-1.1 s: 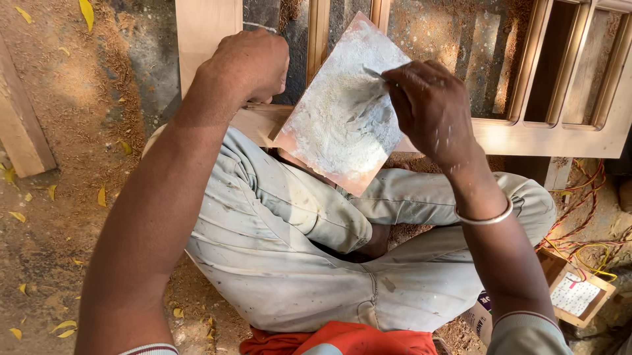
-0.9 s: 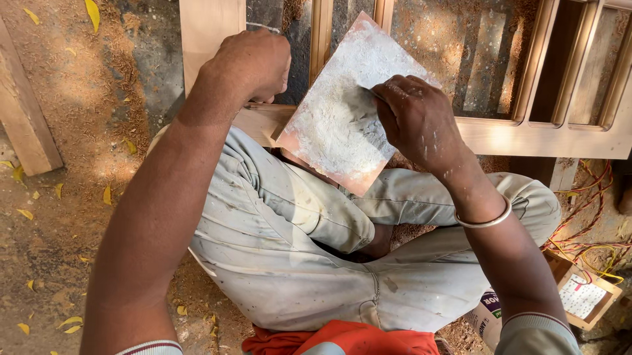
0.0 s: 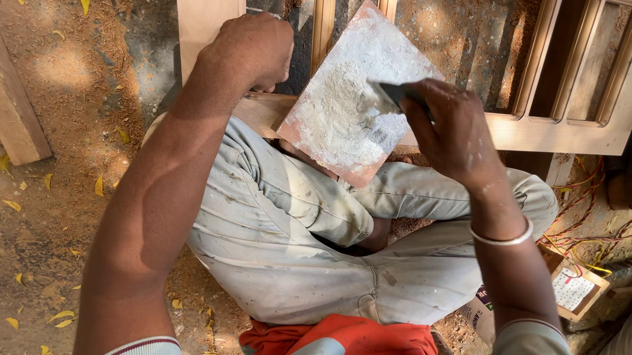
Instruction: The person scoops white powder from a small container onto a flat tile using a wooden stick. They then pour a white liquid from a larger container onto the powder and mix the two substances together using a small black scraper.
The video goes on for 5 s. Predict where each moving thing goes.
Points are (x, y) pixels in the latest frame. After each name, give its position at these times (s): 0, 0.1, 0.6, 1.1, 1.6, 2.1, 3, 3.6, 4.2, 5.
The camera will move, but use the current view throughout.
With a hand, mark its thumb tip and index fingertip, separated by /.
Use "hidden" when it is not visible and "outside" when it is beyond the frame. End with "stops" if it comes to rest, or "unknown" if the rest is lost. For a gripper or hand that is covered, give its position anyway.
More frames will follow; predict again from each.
small black scraper: (393, 93) (390, 112) (361, 118) (373, 118) (367, 127) (371, 111) (358, 100) (350, 112) (356, 127) (369, 128)
left hand: (270, 72)/(267, 77) (271, 72)/(266, 74) (271, 72)/(270, 75) (271, 72)/(268, 77) (272, 74)/(269, 81) (274, 76)/(271, 79) (264, 85)/(271, 64) (269, 84)/(275, 65) (267, 85)/(270, 67) (265, 77)/(268, 64)
right hand: (405, 101)/(411, 112) (398, 119)/(393, 120) (376, 129)/(364, 115) (384, 127)/(367, 112) (392, 121)/(373, 108) (394, 112)/(376, 100) (373, 92)/(348, 89) (368, 106)/(337, 104) (367, 130)/(343, 126) (377, 135)/(367, 126)

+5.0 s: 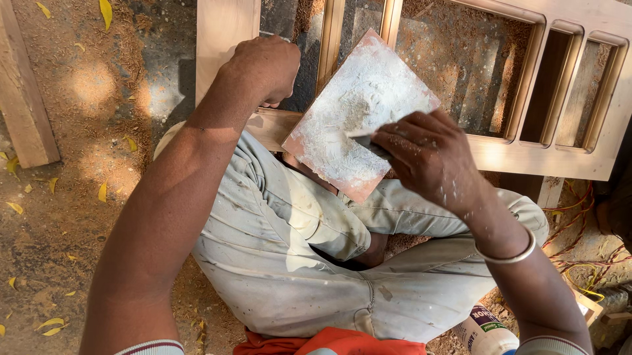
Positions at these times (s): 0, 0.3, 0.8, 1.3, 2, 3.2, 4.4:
small black scraper: (370, 144) (356, 155) (362, 133) (365, 120) (387, 104) (370, 157) (368, 80)
left hand: (271, 94)/(274, 81) (271, 92)/(274, 88) (269, 95)/(272, 88) (276, 93)/(274, 91) (277, 86)/(276, 91) (271, 94)/(271, 86) (277, 94)/(275, 97)
right hand: (378, 151)/(368, 142) (366, 165)/(362, 155) (369, 134)/(363, 127) (376, 126)/(373, 119) (394, 111)/(403, 128) (386, 163)/(371, 155) (374, 83)/(366, 79)

